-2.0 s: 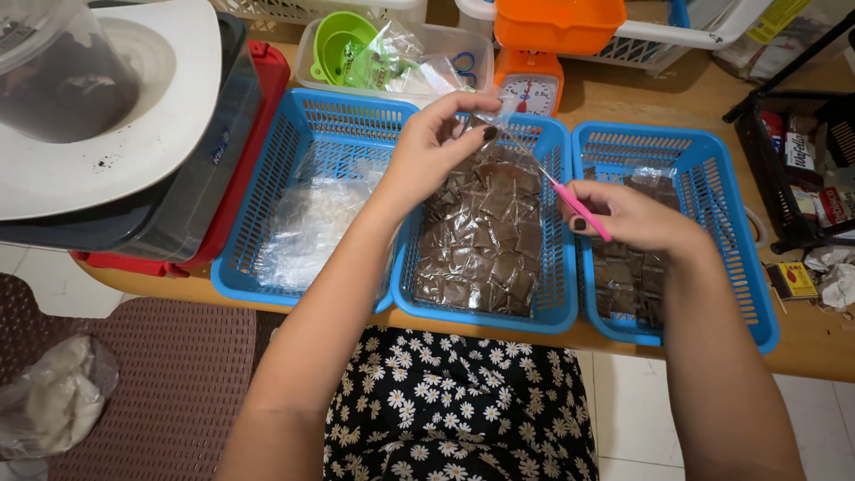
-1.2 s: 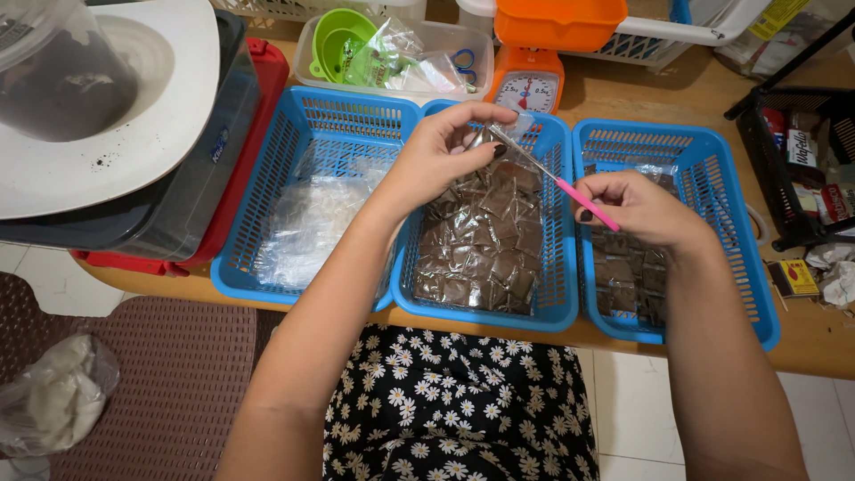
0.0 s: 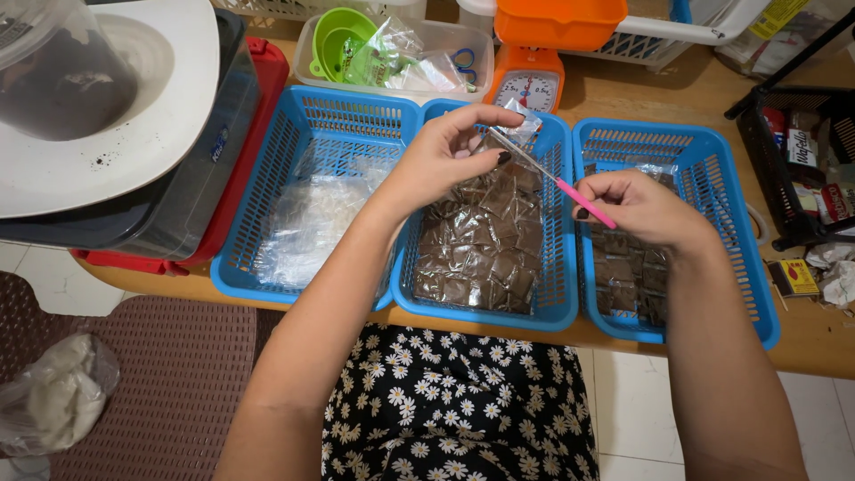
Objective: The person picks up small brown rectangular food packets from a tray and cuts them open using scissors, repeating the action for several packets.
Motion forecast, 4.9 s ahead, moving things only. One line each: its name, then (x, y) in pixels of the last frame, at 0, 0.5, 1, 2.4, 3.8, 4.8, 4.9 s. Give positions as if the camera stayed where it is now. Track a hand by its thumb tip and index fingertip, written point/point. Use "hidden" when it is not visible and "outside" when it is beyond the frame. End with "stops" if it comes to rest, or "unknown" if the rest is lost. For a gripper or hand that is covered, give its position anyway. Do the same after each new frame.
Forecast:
pink-handled scissors: (558, 182) (611, 122) (690, 108) (655, 83) (559, 164) (553, 185) (553, 186)
small brown packet with clear plastic end: (492, 142) (499, 161) hidden hidden hidden hidden hidden
strip of brown packets: hidden hidden (650, 201) (575, 168) (457, 141) (464, 148) (464, 149)
left hand: (496, 154)/(518, 126) (482, 164)/(521, 127) (482, 143)/(492, 132) (462, 204)/(481, 188) (478, 128)/(486, 105) (488, 151)/(499, 111) (489, 150)/(501, 109)
right hand: (575, 211)/(587, 223) (610, 163)/(608, 165) (667, 137)/(656, 144) (629, 103)/(609, 111) (557, 203)/(550, 201) (565, 214)/(585, 227) (563, 214)/(584, 226)

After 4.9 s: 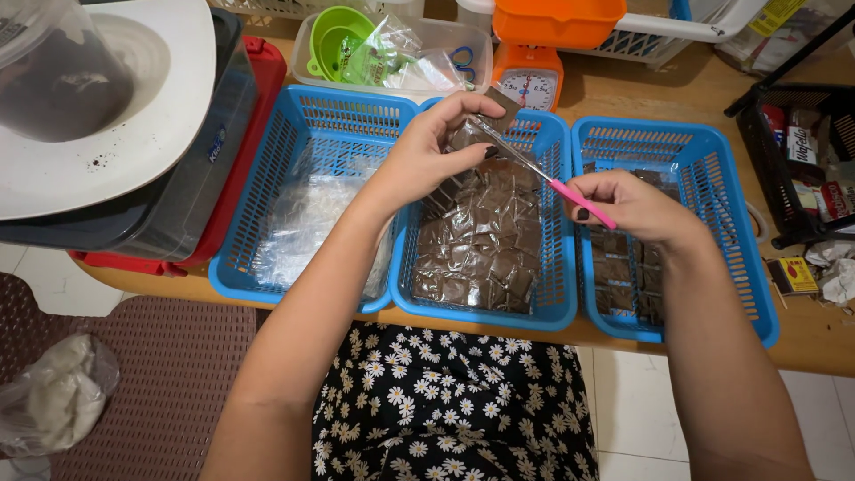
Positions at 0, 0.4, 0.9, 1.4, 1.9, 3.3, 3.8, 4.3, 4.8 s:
pink-handled scissors: (553, 183) (553, 181) (552, 180) (551, 180) (550, 179) (554, 144) (573, 127) (559, 181) (551, 179)
strip of brown packets: (464, 147) (465, 144) (464, 144) (468, 148) (470, 150) (501, 174) (501, 165) (455, 135) (463, 144)
left hand: (489, 147)/(500, 106) (492, 151)/(504, 111) (490, 151)/(501, 110) (495, 157)/(507, 116) (496, 162)/(510, 122) (513, 203)/(491, 171) (499, 170)/(519, 158) (470, 128)/(483, 93) (480, 141)/(498, 109)
right hand: (563, 211)/(584, 223) (559, 209)/(585, 224) (558, 210)/(591, 224) (560, 210)/(591, 225) (560, 211)/(590, 224) (554, 177)/(541, 164) (559, 159)/(547, 157) (564, 206)/(563, 212) (564, 208)/(574, 220)

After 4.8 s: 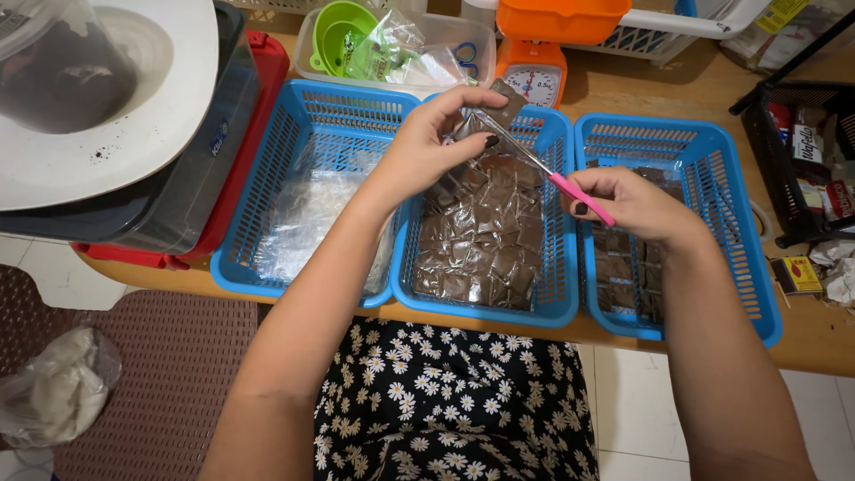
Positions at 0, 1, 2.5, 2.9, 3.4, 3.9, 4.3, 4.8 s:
pink-handled scissors: (554, 176) (552, 176) (576, 159) (528, 181) (522, 174) (550, 152) (565, 133) (567, 162)
strip of brown packets: (466, 140) (465, 139) (467, 149) (496, 182) (499, 184) (506, 179) (511, 177) (471, 135)
left hand: (483, 138)/(502, 106) (483, 140)/(501, 109) (491, 150)/(507, 101) (516, 190)/(530, 168) (511, 203)/(535, 156) (512, 211)/(494, 173) (510, 180)/(528, 144) (483, 131)/(492, 106)
right hand: (567, 206)/(577, 218) (566, 208)/(574, 218) (576, 196)/(575, 199) (540, 209)/(523, 204) (534, 203)/(521, 202) (555, 181)/(544, 178) (563, 167)/(549, 165) (566, 206)/(567, 194)

